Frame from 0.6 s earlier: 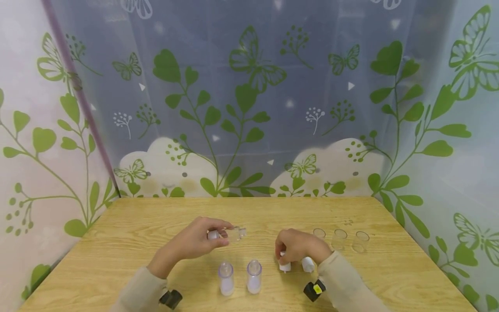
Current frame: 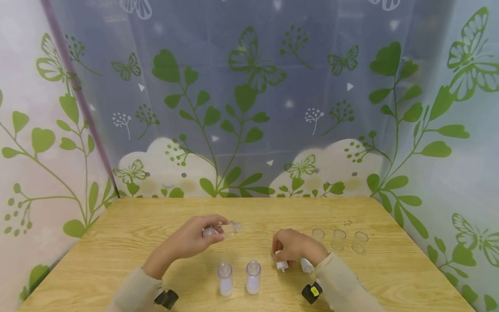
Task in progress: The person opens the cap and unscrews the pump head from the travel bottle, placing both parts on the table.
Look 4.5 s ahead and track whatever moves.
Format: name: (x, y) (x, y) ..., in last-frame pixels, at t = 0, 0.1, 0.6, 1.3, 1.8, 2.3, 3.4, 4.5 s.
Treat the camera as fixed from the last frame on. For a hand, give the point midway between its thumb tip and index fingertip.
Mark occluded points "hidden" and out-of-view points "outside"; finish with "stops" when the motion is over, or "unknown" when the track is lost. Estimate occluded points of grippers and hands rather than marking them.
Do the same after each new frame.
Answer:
clear travel bottle: (222, 230) (221, 228) (214, 221) (199, 259) (197, 276) stops
white pump head: (281, 263) (282, 263) (283, 264) (283, 264) (283, 264) (284, 264) (293, 260) hidden
left hand: (228, 227) (227, 225) (221, 221) (205, 253) (202, 270) (203, 270) (188, 223) unknown
right hand: (274, 253) (274, 253) (276, 253) (275, 254) (274, 254) (274, 254) (286, 237) unknown

